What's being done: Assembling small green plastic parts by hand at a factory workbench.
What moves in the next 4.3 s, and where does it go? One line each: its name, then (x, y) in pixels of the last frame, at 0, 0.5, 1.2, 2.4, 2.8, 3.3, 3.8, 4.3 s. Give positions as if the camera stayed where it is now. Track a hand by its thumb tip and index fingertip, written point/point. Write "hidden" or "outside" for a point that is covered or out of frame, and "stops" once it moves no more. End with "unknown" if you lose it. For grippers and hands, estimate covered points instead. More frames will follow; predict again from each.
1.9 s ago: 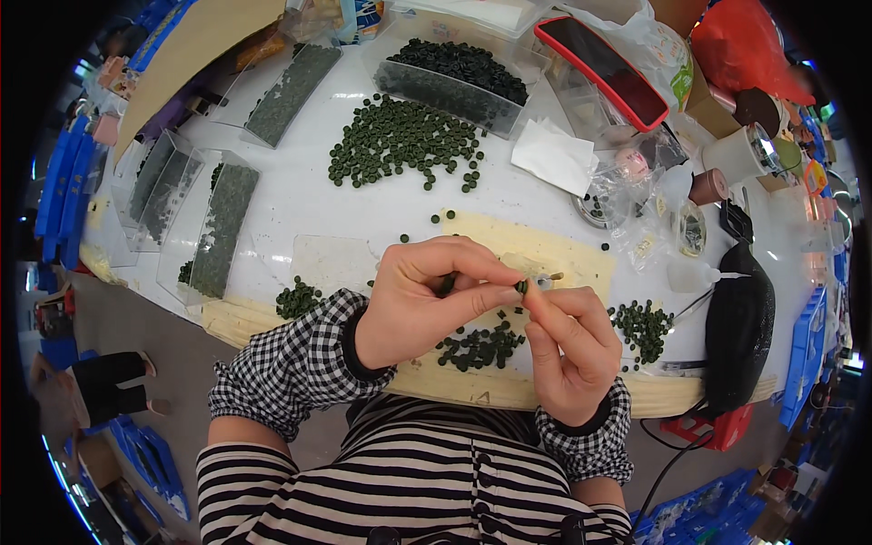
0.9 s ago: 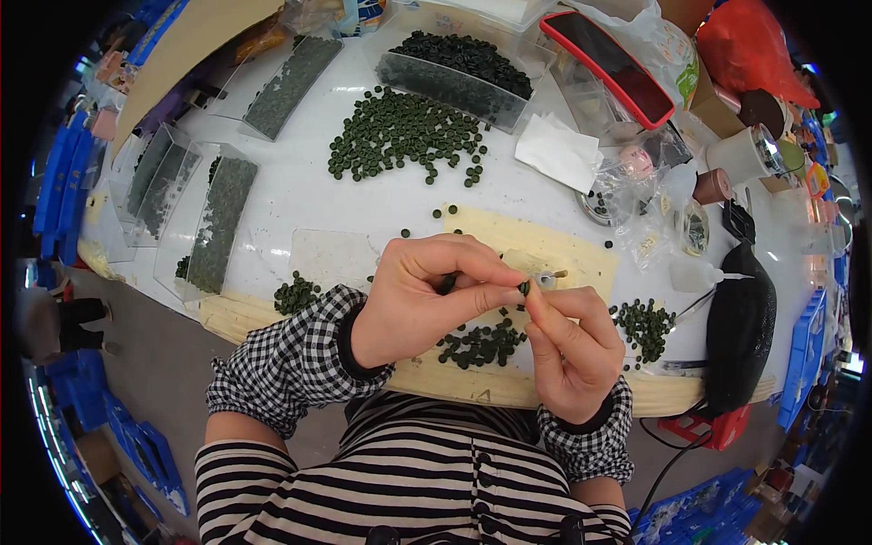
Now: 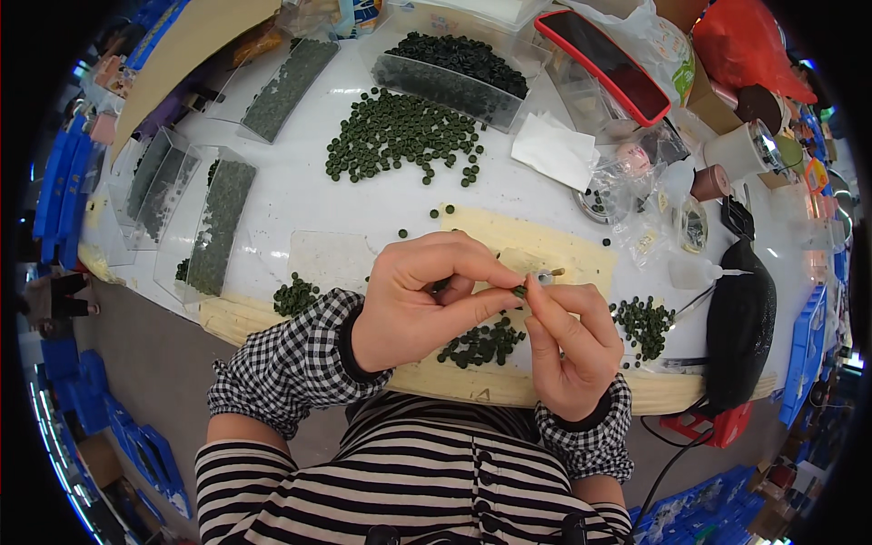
thin glue applicator needle with wooden handle: (555, 272) (555, 272) hidden (555, 297) (535, 296) (533, 292) (569, 280) (554, 275)
left hand: (498, 310)/(510, 282) (499, 309)/(510, 284) (419, 179)/(426, 169) (485, 264)/(521, 265) (484, 273)/(518, 268) (486, 273)/(518, 268) (490, 272)/(512, 244) (483, 294)/(488, 226)
right hand: (524, 313)/(528, 277) (524, 311)/(526, 275) (548, 302)/(559, 266) (571, 302)/(587, 287) (559, 298)/(564, 285) (545, 294)/(557, 285) (581, 284)/(592, 278) (539, 313)/(546, 286)

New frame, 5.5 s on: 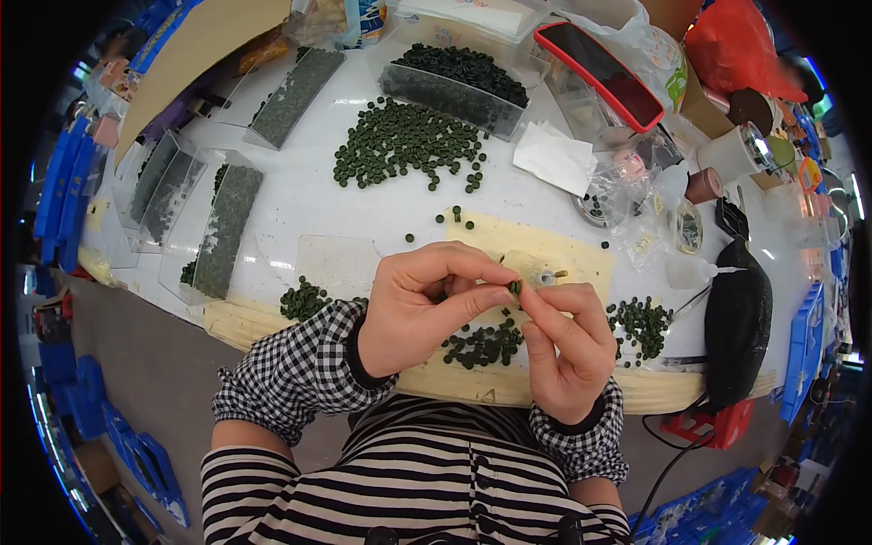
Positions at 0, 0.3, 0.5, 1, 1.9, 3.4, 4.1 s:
left hand: (498, 298)/(512, 274) (490, 301)/(503, 287) (491, 303)/(505, 289) (492, 304)/(509, 288) (497, 304)/(512, 281) (501, 311)/(511, 283) (495, 317)/(511, 291)

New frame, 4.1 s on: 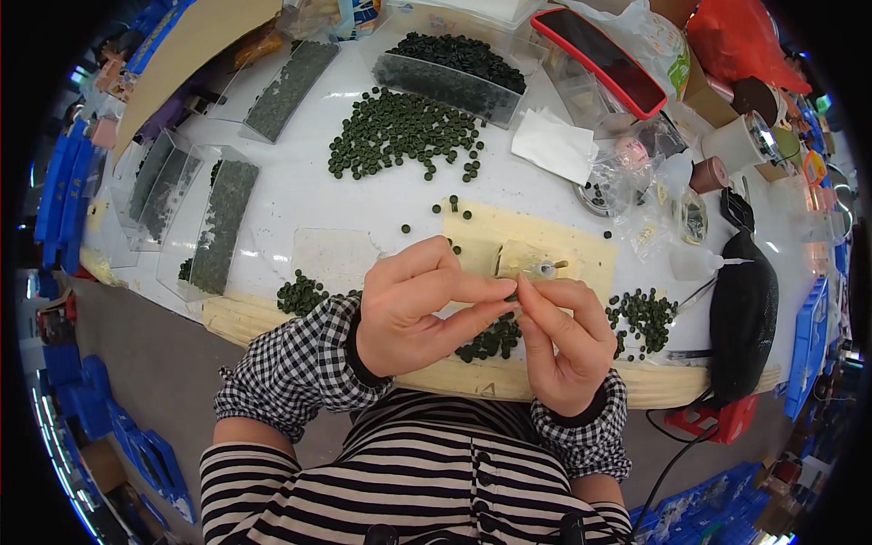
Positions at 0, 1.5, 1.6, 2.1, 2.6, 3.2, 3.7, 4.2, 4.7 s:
thin glue applicator needle with wooden handle: (557, 264) (557, 264) (557, 264) (557, 264) (576, 279) (537, 291) (549, 290) (558, 267) (558, 267)
left hand: (493, 309)/(508, 282) (481, 258)/(507, 270) (501, 293)/(527, 299) (488, 274)/(518, 274) (479, 264)/(511, 267) (488, 284)/(509, 277) (489, 283)/(510, 273) (484, 285)/(497, 269) (489, 292)/(496, 264)
right hand: (516, 314)/(516, 278) (533, 321)/(536, 302) (527, 320)/(530, 300) (560, 290)/(565, 261) (581, 285)/(593, 272) (555, 285)/(552, 276) (572, 281)/(573, 272) (566, 271)/(574, 251) (512, 317)/(514, 278)

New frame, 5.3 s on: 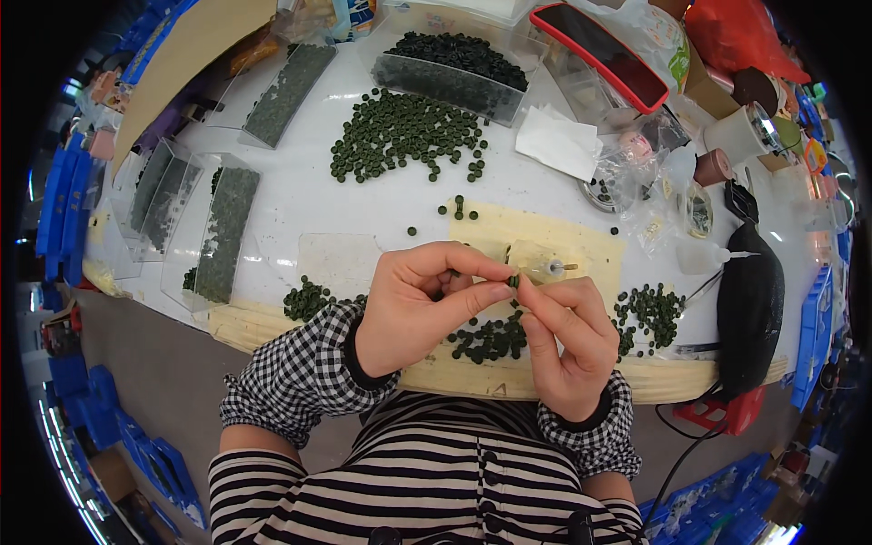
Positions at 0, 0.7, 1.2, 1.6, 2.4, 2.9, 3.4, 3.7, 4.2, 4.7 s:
small green plastic disc: (514, 281) (513, 284) (514, 289) (515, 287) (513, 290) (515, 292) (488, 259) hidden hidden hidden
left hand: (497, 293)/(508, 271) (490, 299)/(502, 281) (492, 294)/(509, 281) (496, 295)/(510, 278) (495, 297)/(508, 283) (490, 293)/(509, 287) (470, 271)/(471, 255) (438, 227)/(443, 207) (386, 240)/(415, 233) (476, 279)/(508, 270)
right hand: (520, 315)/(520, 278) (518, 316)/(519, 282) (517, 323)/(516, 284) (521, 321)/(520, 284) (515, 325)/(517, 286) (518, 325)/(517, 290) (558, 302)/(565, 272) (571, 318)/(576, 291) (600, 311)/(604, 283) (577, 276)/(585, 262)

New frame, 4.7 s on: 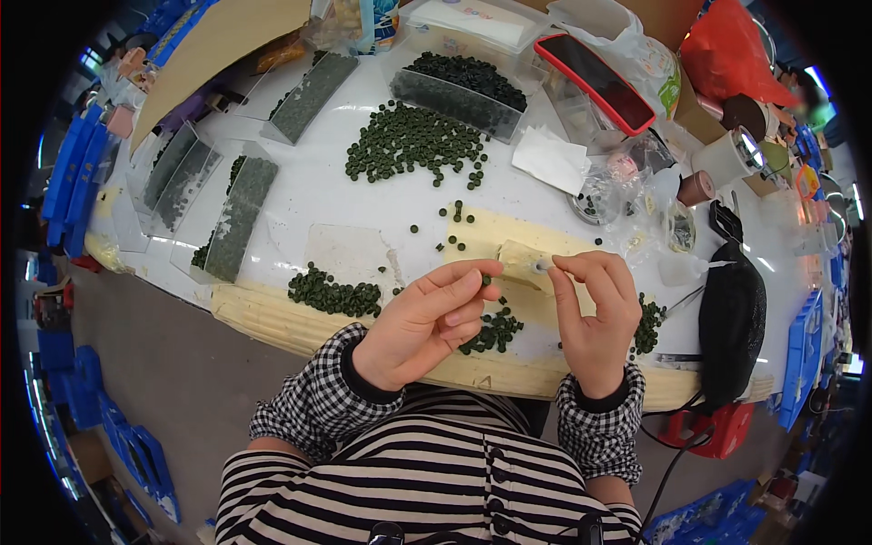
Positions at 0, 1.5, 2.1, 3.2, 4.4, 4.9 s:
small green plastic disc: (486, 279) (506, 306) (496, 295) (503, 305) (504, 309) (503, 313)
thin glue applicator needle with wooden handle: (552, 264) (539, 306) (559, 266) (550, 266) stops
left hand: (468, 272)/(496, 267) (490, 314)/(502, 292) (484, 309)/(484, 284) (490, 318)/(498, 295) (491, 318)/(501, 301) (489, 324)/(498, 309)
right hand: (559, 276)/(567, 262) (554, 300)/(554, 294) (572, 265)/(579, 261) (506, 334)/(511, 299) (504, 341)/(505, 307) (503, 342)/(506, 309)

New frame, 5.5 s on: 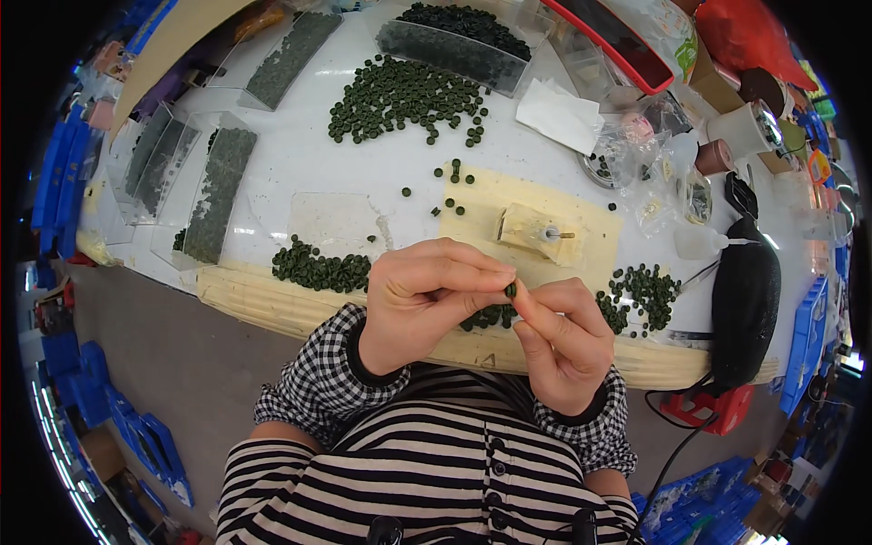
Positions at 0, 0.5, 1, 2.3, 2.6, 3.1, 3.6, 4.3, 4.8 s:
small green plastic disc: (511, 290) (511, 279) (510, 278) (489, 299) (486, 319) (476, 302) hidden hidden hidden
left hand: (496, 298)/(507, 280) (498, 293)/(505, 266) (495, 289)/(497, 268) (482, 302)/(487, 285) (482, 317)/(488, 304) (468, 306)/(474, 290) (426, 202)/(404, 165) (451, 162)/(413, 126) (453, 173)/(465, 154)
right hand: (507, 324)/(511, 289) (517, 315)/(515, 279) (523, 304)/(522, 266) (544, 304)/(550, 270) (543, 314)/(550, 281) (547, 320)/(553, 288) (576, 300)/(581, 273) (553, 314)/(557, 289) (543, 315)/(545, 290)

